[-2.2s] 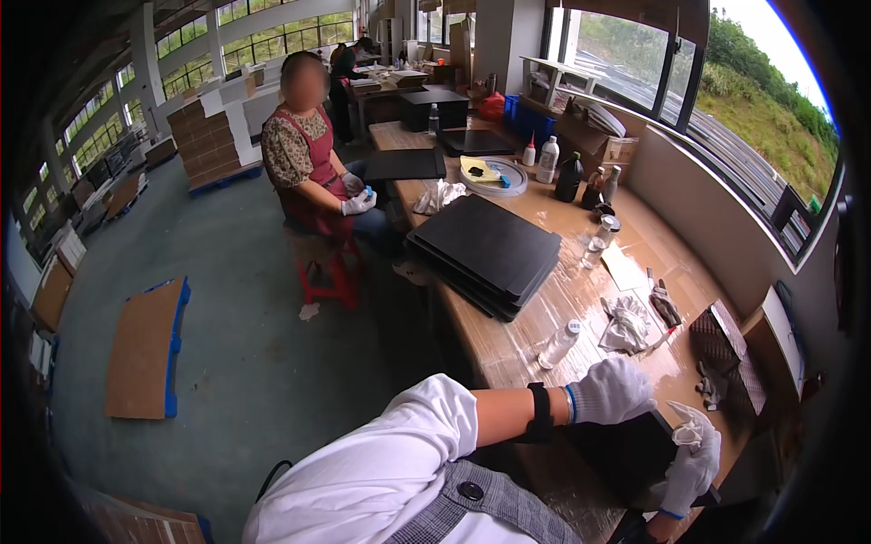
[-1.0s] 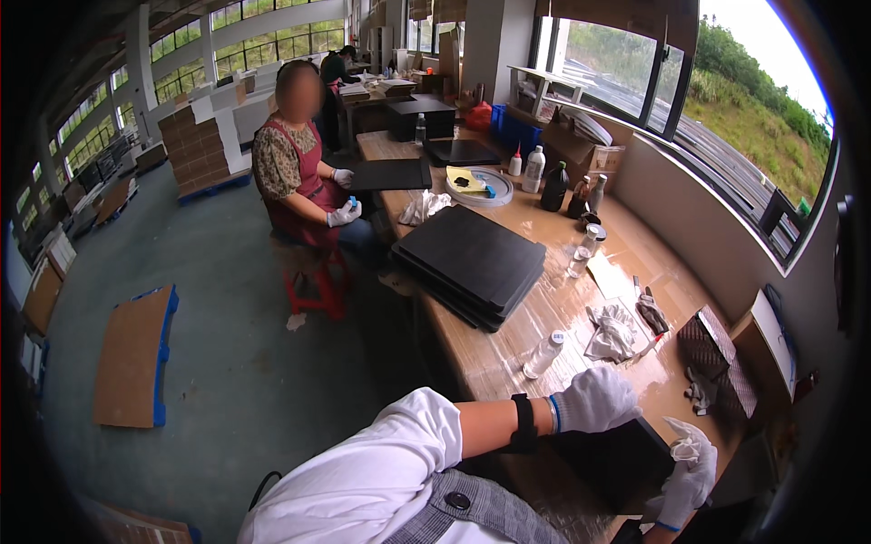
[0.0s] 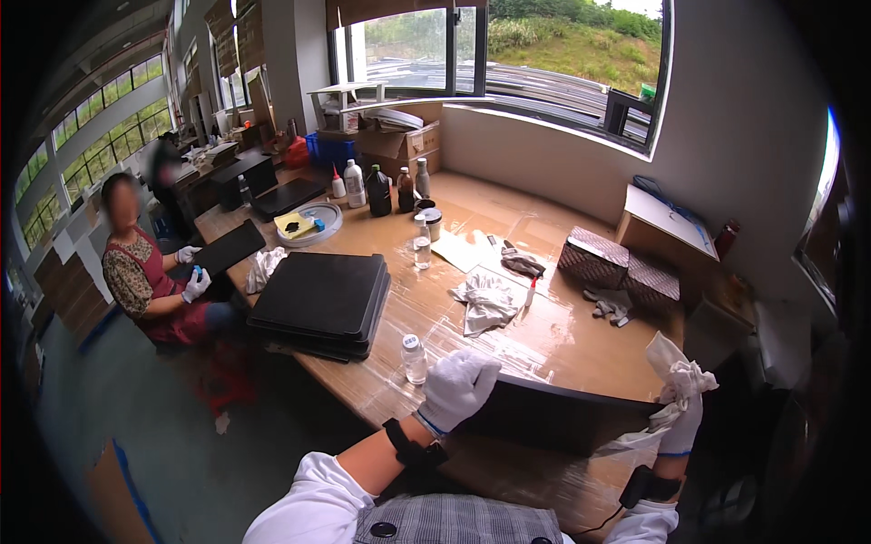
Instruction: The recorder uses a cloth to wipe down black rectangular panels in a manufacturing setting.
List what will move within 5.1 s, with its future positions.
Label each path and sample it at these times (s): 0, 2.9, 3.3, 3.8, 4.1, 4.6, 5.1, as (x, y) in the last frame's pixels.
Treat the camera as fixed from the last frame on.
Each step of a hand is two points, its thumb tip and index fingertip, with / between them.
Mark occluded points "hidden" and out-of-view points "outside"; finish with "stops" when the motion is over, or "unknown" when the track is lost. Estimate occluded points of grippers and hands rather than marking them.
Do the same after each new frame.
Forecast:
white wiping cloth: (675, 384) (492, 441) (514, 483) (465, 490) (487, 497) (473, 493) (473, 478)
black rectangular panel: (561, 419) (510, 450) stops
left hand: (500, 369)/(493, 368) (457, 432)/(460, 414) stops
right hand: (694, 371)/(685, 369) (490, 476)/(503, 464) (494, 504)/(508, 487) (467, 512)/(470, 494) (487, 518)/(491, 504) (482, 516)/(484, 500) (472, 495)/(478, 485)

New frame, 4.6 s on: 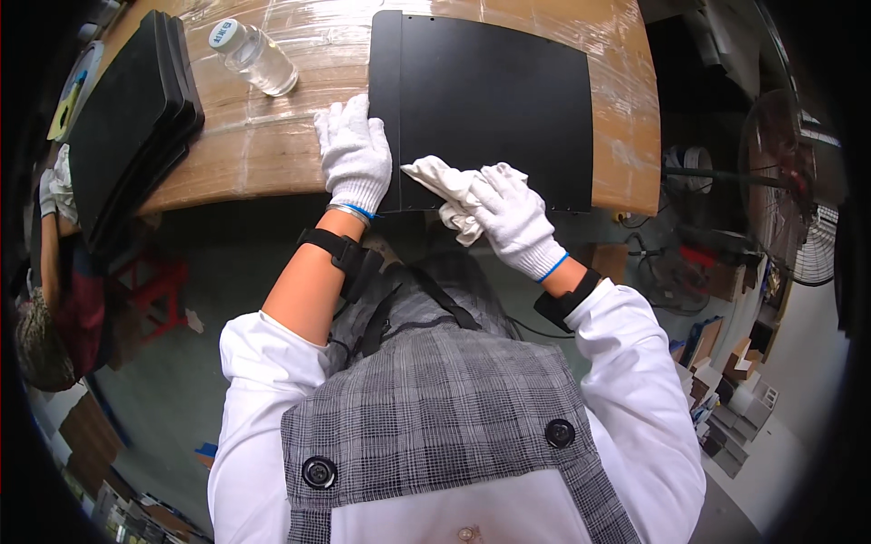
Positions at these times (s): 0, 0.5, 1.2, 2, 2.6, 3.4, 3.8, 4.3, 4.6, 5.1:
white wiping cloth: (457, 193) (448, 173) (544, 146) (545, 72) (449, 37) (427, 37) (384, 44) (404, 61) (377, 125) (478, 71)
right hand: (486, 221)/(477, 198) (461, 199)/(461, 182) (569, 115)/(564, 103) (547, 76)/(560, 61) (443, 54)/(443, 31) (425, 64)/(419, 36) (383, 59)/(378, 39) (411, 69)/(396, 40) (389, 158)/(368, 134) (470, 87)/(481, 86)

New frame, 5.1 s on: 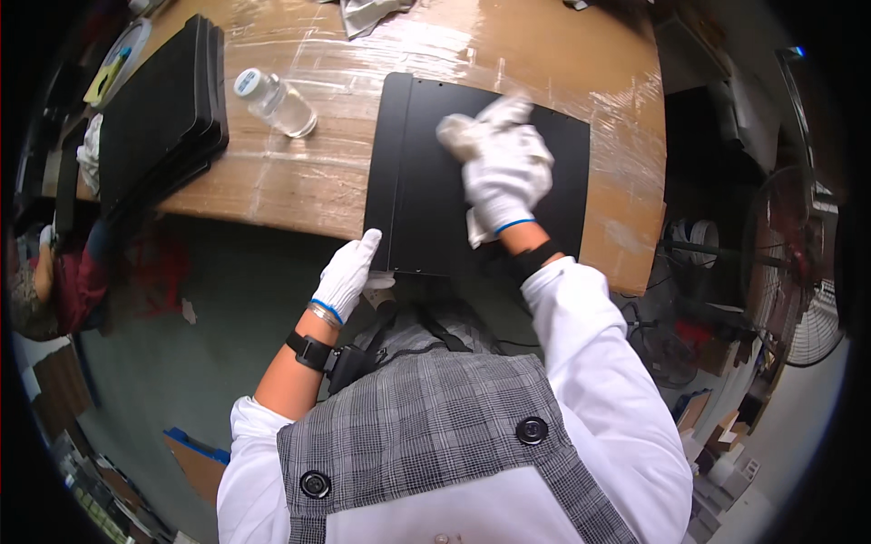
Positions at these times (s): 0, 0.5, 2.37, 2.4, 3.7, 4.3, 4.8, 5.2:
white wiping cloth: (490, 139) (552, 176) (445, 228) (470, 210) (552, 210) (512, 182) (479, 134) (503, 130)
left hand: (371, 228)/(384, 249) (365, 230)/(380, 242) (373, 226)/(379, 248) (372, 226)/(379, 248) (386, 195)/(359, 161) (384, 195)/(373, 149) (393, 201)/(379, 154) (401, 198)/(388, 151)
right hand: (479, 154)/(490, 154) (539, 193)/(552, 170) (460, 215)/(443, 204) (471, 204)/(450, 192) (549, 165)/(551, 163) (455, 136)/(451, 137) (423, 96)/(428, 94) (446, 90)/(450, 92)

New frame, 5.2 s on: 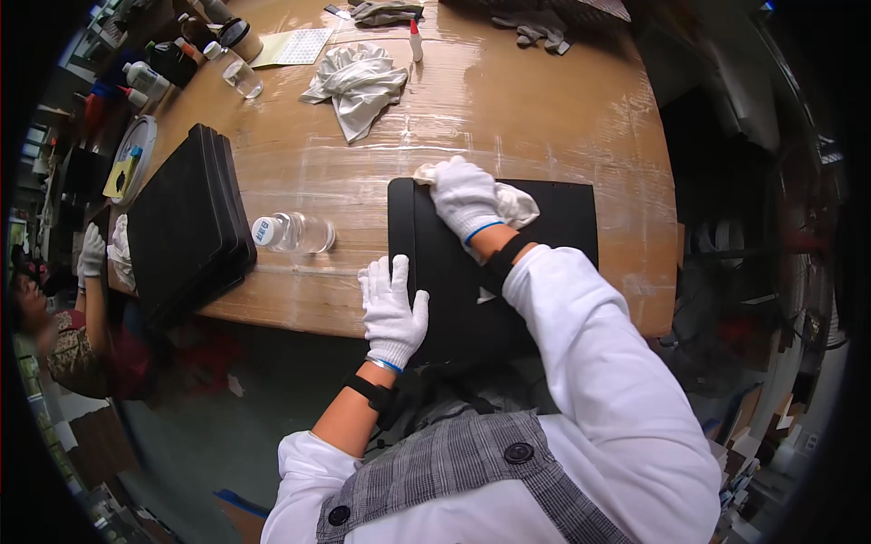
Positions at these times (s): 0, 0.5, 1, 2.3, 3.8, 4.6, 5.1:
white wiping cloth: (504, 204) (494, 217) (513, 246) (478, 277) (616, 257) (545, 362) (261, 447)
black rectangular panel: (490, 269) (488, 270) (487, 267) (498, 267) (497, 276) (142, 424) (106, 443)
left hand: (419, 294)/(398, 255) (417, 293)/(395, 256) (407, 297)/(388, 260) (390, 284)/(367, 250) (451, 329)/(441, 294) (206, 511)/(178, 462) (180, 494)/(157, 449)
right hand: (442, 177)/(446, 176) (427, 195)/(437, 190) (445, 224)/(443, 222) (415, 266)/(421, 261) (603, 230)/(599, 228) (529, 343)/(535, 250) (215, 416)/(223, 420)

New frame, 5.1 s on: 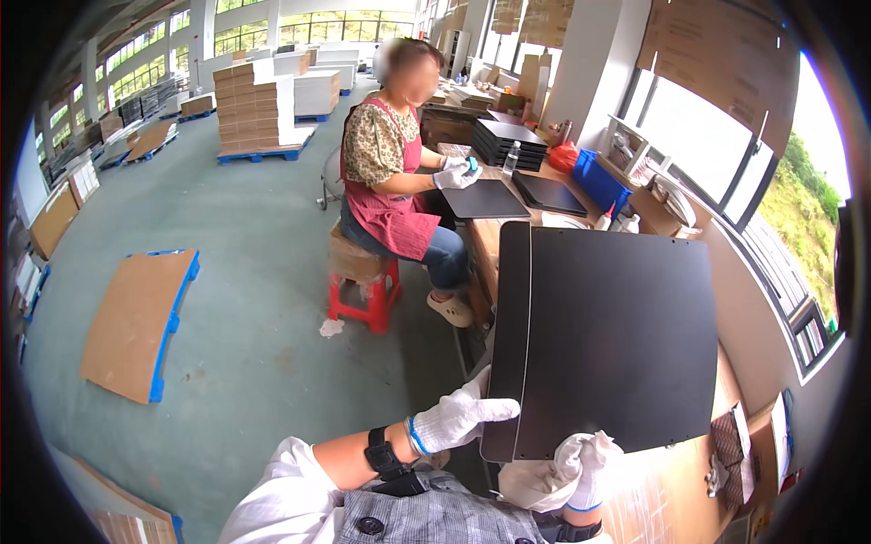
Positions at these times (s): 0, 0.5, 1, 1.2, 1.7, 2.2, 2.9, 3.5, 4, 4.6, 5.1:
white wiping cloth: (547, 476) (565, 393) (568, 352) (563, 353) (548, 351) (551, 350) (551, 354) (554, 340) (590, 402) (580, 419) (560, 440)
black rectangular panel: (602, 340) (588, 301) (570, 214) (556, 188) (543, 184) (549, 191) (546, 197) (552, 190) stops
black rectangular panel: (562, 317) (562, 317) (562, 317) (562, 317) (562, 317) (562, 317) (562, 317) (562, 317) (565, 331) (557, 346) (542, 361)
left hand: (515, 402)/(521, 365) (541, 305)/(548, 299) (529, 217)/(536, 218) (526, 196)/(528, 196) (528, 189)/(528, 190) (535, 191)/(535, 193) (526, 194)/(518, 192) (553, 208)/(555, 208) (524, 289)/(527, 297) (510, 309)/(510, 314) (488, 328)/(481, 347)
right hand: (584, 442)/(580, 448) (591, 363)/(589, 362) (579, 334)/(573, 337) (565, 338)/(560, 342) (547, 345)/(543, 350) (549, 343)/(543, 349) (554, 349)/(548, 353) (552, 336)/(545, 337) (616, 380)/(614, 397) (606, 392)/(600, 407) (581, 431)/(581, 435)

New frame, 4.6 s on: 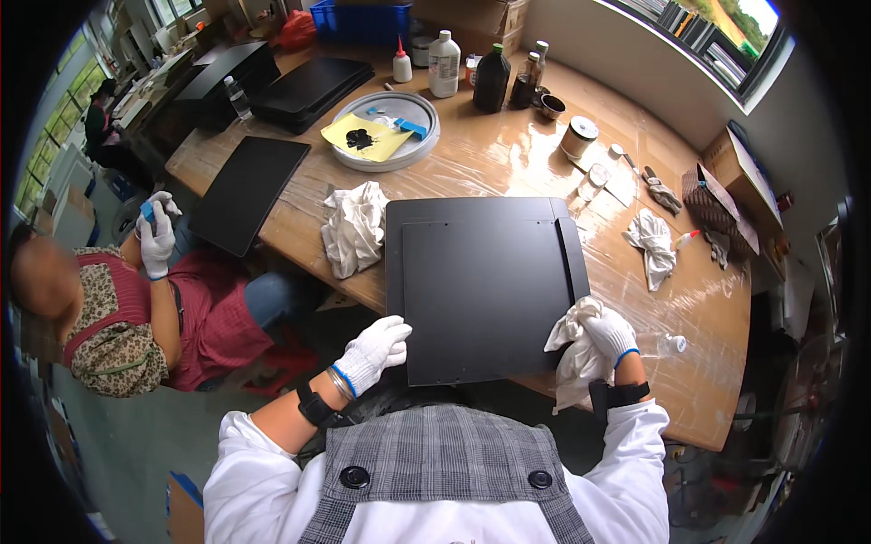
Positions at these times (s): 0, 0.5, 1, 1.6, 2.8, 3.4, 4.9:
white wiping cloth: (578, 351) (570, 369) (570, 361) (570, 360) (573, 329) (578, 328) (580, 365)
left hand: (403, 326)/(407, 321) (401, 351)/(414, 365) (415, 341)/(414, 359) (419, 347)/(416, 368) (423, 344)/(432, 357) (425, 341)/(433, 353) (425, 284)/(420, 276)
right hand: (586, 307)/(585, 313) (583, 347)/(583, 343) (587, 331)/(591, 342) (585, 331)/(591, 344) (592, 335)/(590, 337) (593, 336)/(592, 338) (597, 339)/(594, 345)

